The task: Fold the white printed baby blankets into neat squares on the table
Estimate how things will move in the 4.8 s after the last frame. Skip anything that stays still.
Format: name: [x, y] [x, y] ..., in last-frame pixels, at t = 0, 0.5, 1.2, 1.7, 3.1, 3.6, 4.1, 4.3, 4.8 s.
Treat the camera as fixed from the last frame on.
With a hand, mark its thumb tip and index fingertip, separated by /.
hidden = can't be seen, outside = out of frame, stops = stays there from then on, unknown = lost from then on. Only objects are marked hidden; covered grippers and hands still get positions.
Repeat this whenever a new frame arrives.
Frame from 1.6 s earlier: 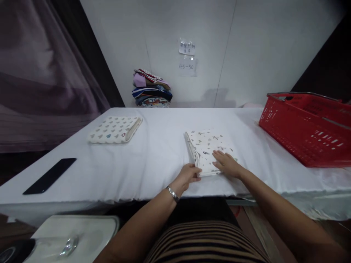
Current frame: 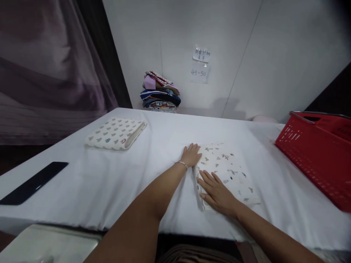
left hand: [201, 154]/[200, 147] [201, 154]/[200, 147] [208, 160]/[204, 152] [209, 159]/[206, 152] [210, 216]/[207, 208] [214, 204]/[207, 205] [206, 173]/[204, 170] [202, 152]/[195, 148] [203, 143]/[197, 138]
right hand: [201, 196]/[196, 179] [202, 212]/[194, 192] [228, 209]/[222, 188] [247, 191]/[240, 181] [233, 169]/[238, 166] [225, 152]/[231, 150] unknown

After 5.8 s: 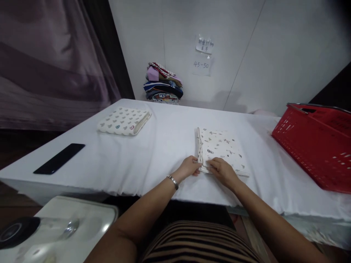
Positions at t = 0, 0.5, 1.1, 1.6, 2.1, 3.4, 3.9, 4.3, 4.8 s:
white blanket with small animal print: [220, 150] [220, 151] [220, 152] [220, 152] [220, 152] [219, 153] [219, 154] [219, 155] [224, 158]
left hand: [203, 164]/[199, 161] [201, 166]/[199, 165] [207, 148]/[206, 145] [204, 136]/[204, 132] [206, 136]/[204, 132] [203, 152]/[198, 146] [205, 149]/[196, 145] [205, 147]/[202, 149] [220, 150]/[217, 148]
right hand: [209, 167]/[205, 165] [205, 169]/[203, 168] [206, 173]/[199, 167] [209, 175]/[200, 164] [208, 178]/[199, 165] [235, 162]/[240, 159] [231, 150]/[236, 148] [233, 149]/[238, 149] [229, 147]/[227, 140]

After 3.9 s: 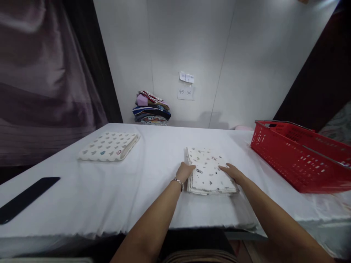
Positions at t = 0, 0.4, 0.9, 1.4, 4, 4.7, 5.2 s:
white blanket with mushroom print: [110, 146] [110, 146] [110, 146] [110, 146] [113, 146] [126, 147] [193, 178]
left hand: [195, 167]/[187, 164] [195, 165]/[193, 167] [208, 167]/[205, 164] [213, 163]/[215, 169] [124, 162]/[120, 153] [142, 149]/[141, 146] [178, 168]/[175, 162]
right hand: [219, 165]/[224, 163] [221, 164]/[226, 163] [216, 163]/[215, 156] [210, 174]/[214, 169] unknown

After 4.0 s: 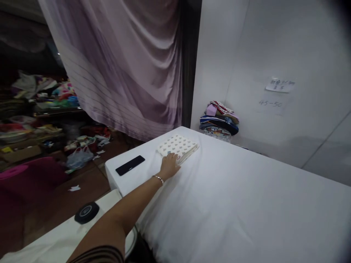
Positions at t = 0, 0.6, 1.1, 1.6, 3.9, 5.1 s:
white blanket with mushroom print: [177, 148] [185, 154] outside outside outside outside
left hand: [180, 167]/[179, 157] [197, 163]/[197, 160] [234, 219]/[231, 204] [241, 204]/[240, 194] [233, 120]/[229, 125] [226, 199]/[219, 194]

